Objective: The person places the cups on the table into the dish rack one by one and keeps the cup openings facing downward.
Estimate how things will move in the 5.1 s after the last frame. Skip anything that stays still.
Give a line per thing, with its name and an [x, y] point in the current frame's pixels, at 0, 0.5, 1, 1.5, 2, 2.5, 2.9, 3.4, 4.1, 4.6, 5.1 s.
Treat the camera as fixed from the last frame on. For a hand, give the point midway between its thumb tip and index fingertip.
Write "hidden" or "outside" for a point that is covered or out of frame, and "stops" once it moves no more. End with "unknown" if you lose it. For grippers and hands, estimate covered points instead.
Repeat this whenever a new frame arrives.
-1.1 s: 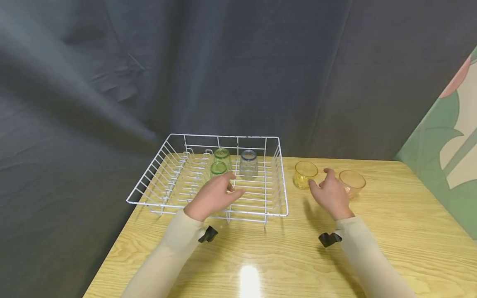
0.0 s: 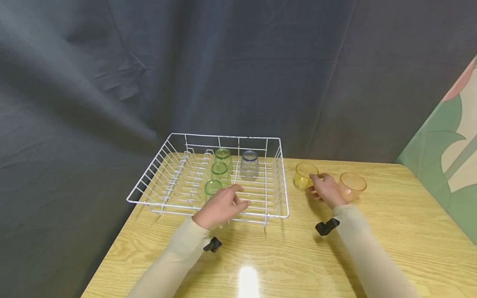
yellow glass cup: [306, 175] [302, 178] [300, 182] [302, 183] [308, 175] [301, 169] [278, 183] [270, 186] [262, 181] [254, 175] [250, 180]
left hand: [252, 196] [255, 199] [255, 197] [254, 196] [256, 193] [262, 189] [269, 191] [264, 187] [267, 177] [259, 175] [257, 182]
right hand: [319, 175] [317, 178] [316, 179] [318, 180] [324, 173] [315, 168] [293, 178] [285, 181] [276, 190] [279, 192] [280, 192]

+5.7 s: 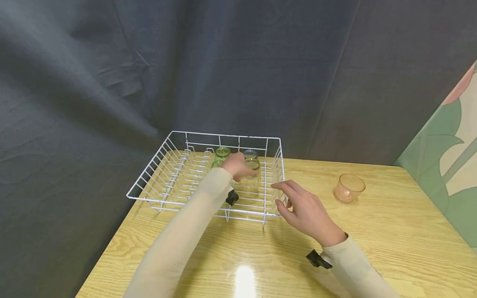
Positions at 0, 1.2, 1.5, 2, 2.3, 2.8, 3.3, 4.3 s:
peach-pink glass cup: [349, 188] [349, 188] [349, 188] [349, 188] [349, 188] [349, 188] [349, 190] [337, 189]
left hand: [256, 173] [253, 178] [253, 178] [253, 176] [251, 180] [248, 196] [245, 196] [249, 195]
right hand: [280, 194] [281, 196] [282, 196] [304, 185] [333, 176] [373, 180] [373, 186] [354, 182]

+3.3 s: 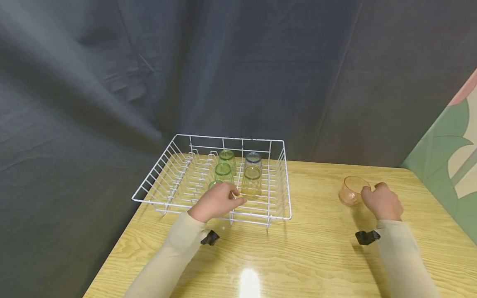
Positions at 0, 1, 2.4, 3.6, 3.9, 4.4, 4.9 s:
peach-pink glass cup: [353, 190] [340, 189] [283, 190] [267, 188] [260, 186] [252, 192] [250, 199]
left hand: [248, 198] [252, 196] [272, 191] [269, 185] [265, 184] [258, 194] [257, 202]
right hand: [379, 188] [359, 184] [301, 183] [285, 191] [284, 195] stops

